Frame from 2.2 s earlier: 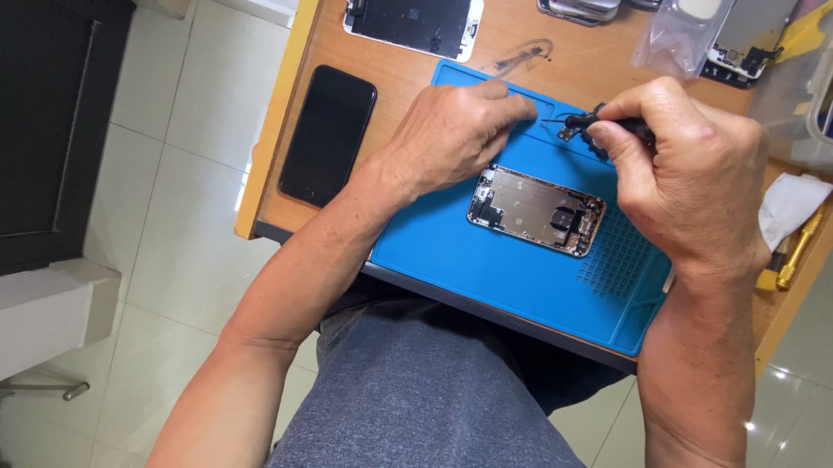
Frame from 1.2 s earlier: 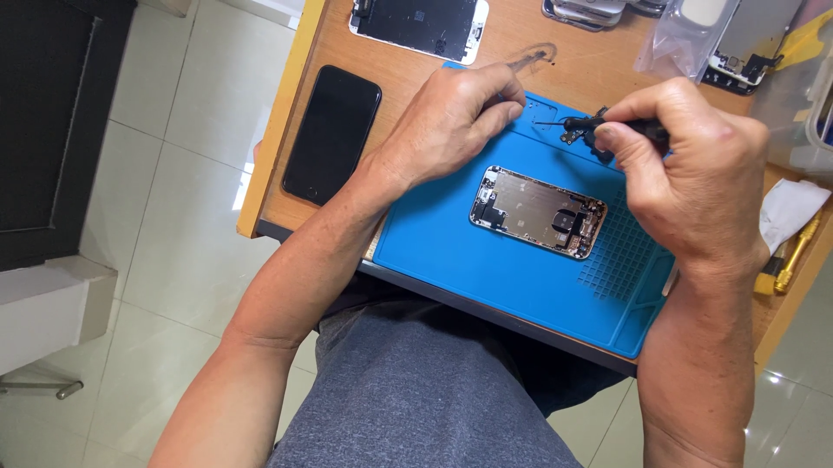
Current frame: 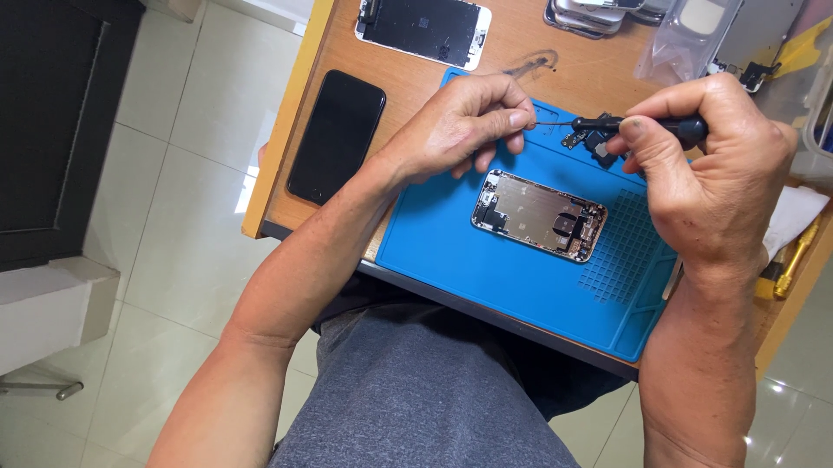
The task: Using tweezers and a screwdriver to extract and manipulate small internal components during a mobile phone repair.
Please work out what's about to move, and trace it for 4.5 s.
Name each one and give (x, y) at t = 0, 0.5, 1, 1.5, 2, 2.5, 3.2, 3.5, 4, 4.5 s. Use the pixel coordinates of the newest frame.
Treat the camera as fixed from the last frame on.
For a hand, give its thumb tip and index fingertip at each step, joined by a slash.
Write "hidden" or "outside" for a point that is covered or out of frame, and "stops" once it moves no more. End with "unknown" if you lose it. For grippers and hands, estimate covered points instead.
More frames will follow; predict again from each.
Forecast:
black precision screwdriver: (621, 125) (622, 124) (628, 122) (627, 125) (612, 120) (588, 127) (613, 128) (611, 123) (604, 128) (631, 124)
left hand: (529, 116)/(527, 127) (528, 112)/(525, 124) (527, 107)/(518, 123) (532, 111)/(524, 126) (514, 115)/(511, 125) (513, 115)/(514, 118) (514, 105)/(513, 116) (513, 110)/(512, 111) (500, 119)/(522, 118) (508, 119)/(526, 115)
right hand: (625, 111)/(636, 119) (627, 107)/(641, 117) (638, 107)/(656, 114) (636, 111)/(653, 114) (623, 111)/(634, 114) (596, 127)/(605, 126) (626, 136)/(628, 123) (628, 133)/(626, 121) (612, 127)/(612, 120) (644, 122)/(645, 119)

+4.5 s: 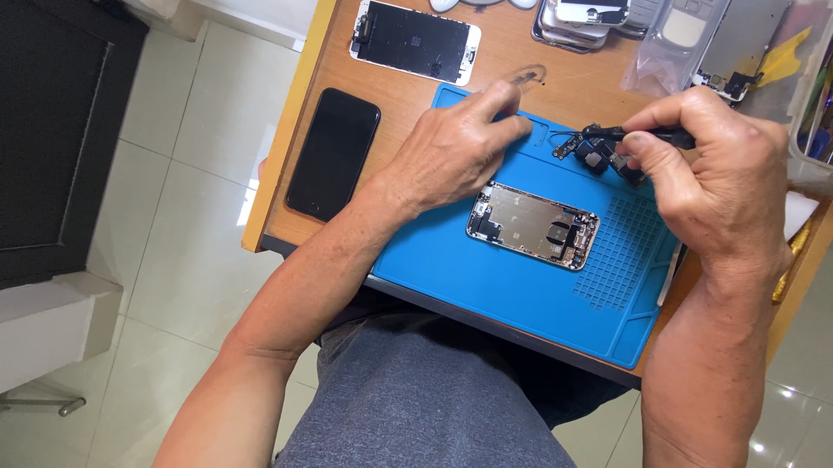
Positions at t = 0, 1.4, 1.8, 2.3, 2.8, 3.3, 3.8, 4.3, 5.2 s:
black precision screwdriver: (620, 134) (589, 132) (619, 123) (617, 126) (609, 132) (603, 128) (615, 136) (612, 141) (611, 142)
left hand: (500, 131)/(518, 127) (492, 114)/(505, 114) (513, 115)/(521, 130) (523, 122)/(517, 136) (509, 108)/(506, 117) (508, 108)/(507, 119) (516, 111)/(503, 123) (522, 116)/(510, 130) (523, 119)/(510, 134)
right hand: (632, 132)/(633, 129) (593, 133)/(596, 127) (633, 112)/(638, 111) (629, 113)/(635, 112) (621, 129)/(632, 123) (605, 131)/(618, 121) (621, 133)/(641, 128) (616, 141)/(633, 133) (616, 140)/(632, 133)

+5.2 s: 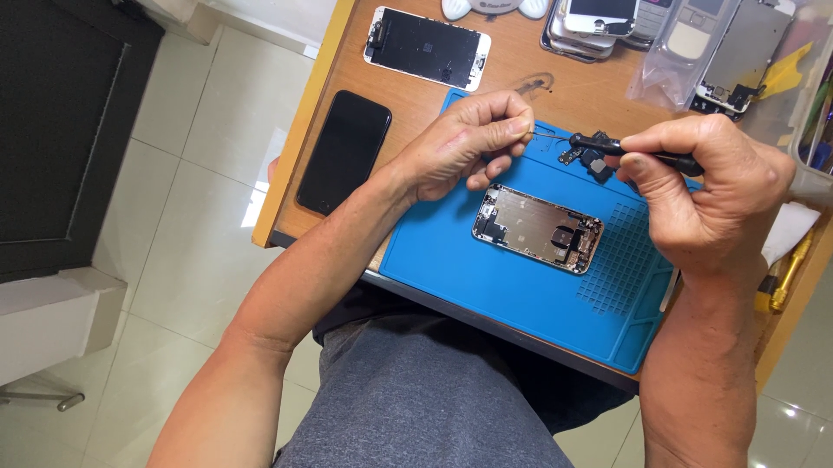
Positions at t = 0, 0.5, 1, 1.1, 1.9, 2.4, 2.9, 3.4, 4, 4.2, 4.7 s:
black precision screwdriver: (616, 148) (597, 176) (541, 213) (537, 213) (532, 212) (527, 214) (523, 216) (513, 220) (518, 221) (524, 220) (525, 218)
right hand: (620, 147)/(636, 140) (603, 167)/(615, 163) (543, 208)/(550, 215) (541, 208)/(547, 215) (535, 207)/(542, 213) (527, 207)/(537, 217) (531, 219)/(528, 214) (517, 224)/(523, 226) (505, 222)/(520, 219) (499, 214)/(538, 217) (506, 206)/(541, 212)

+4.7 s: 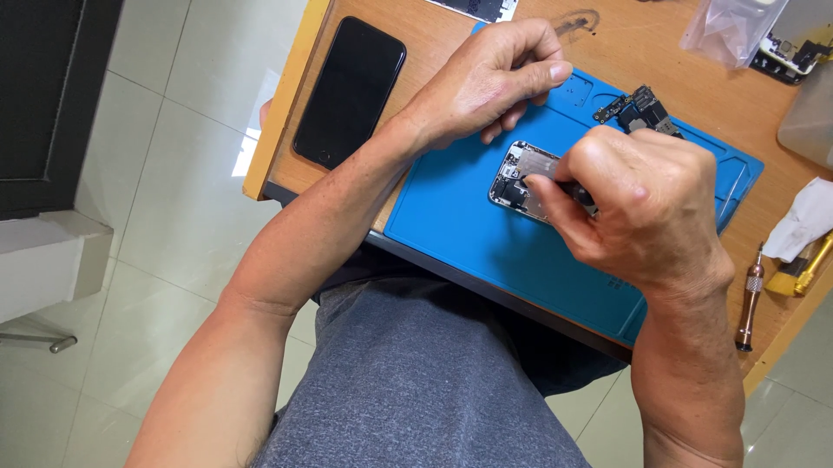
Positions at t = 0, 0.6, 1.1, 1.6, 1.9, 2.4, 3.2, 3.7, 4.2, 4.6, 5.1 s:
black precision screwdriver: (557, 185) (559, 182) (558, 181) (577, 168) (578, 170) (558, 184) (560, 181) (585, 162) (603, 163) (603, 168) (573, 169)
left hand: (569, 68)/(548, 82) (569, 67)/(549, 82) (568, 68)/(549, 83) (568, 67)/(549, 82) (570, 69)/(549, 83) (570, 68)/(549, 82) (569, 68)/(548, 85) (568, 66)/(550, 83) (524, 136)/(515, 127) (519, 140)/(512, 129) (517, 138)/(512, 128)
right hand: (536, 169)/(577, 179) (532, 166)/(575, 178) (532, 165)/(576, 178) (563, 165)/(579, 167) (568, 163)/(584, 163) (547, 175)/(562, 181) (535, 165)/(587, 186) (574, 154)/(605, 153) (595, 157)/(609, 159) (592, 165)/(608, 166) (567, 166)/(579, 166)

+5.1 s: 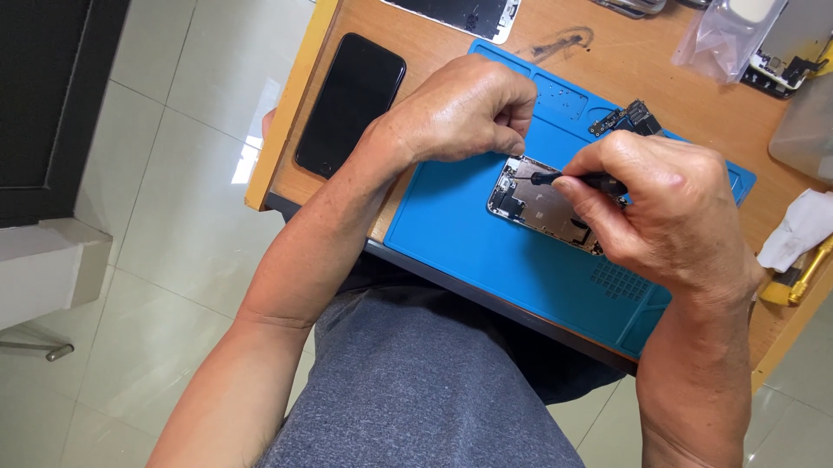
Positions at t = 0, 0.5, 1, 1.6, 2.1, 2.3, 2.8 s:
right hand: (564, 178)/(575, 178) (563, 178)/(575, 178) (557, 180)/(572, 179) (532, 185)/(572, 176) (553, 175)/(573, 164) (563, 181)/(570, 157) (560, 178)/(562, 151)

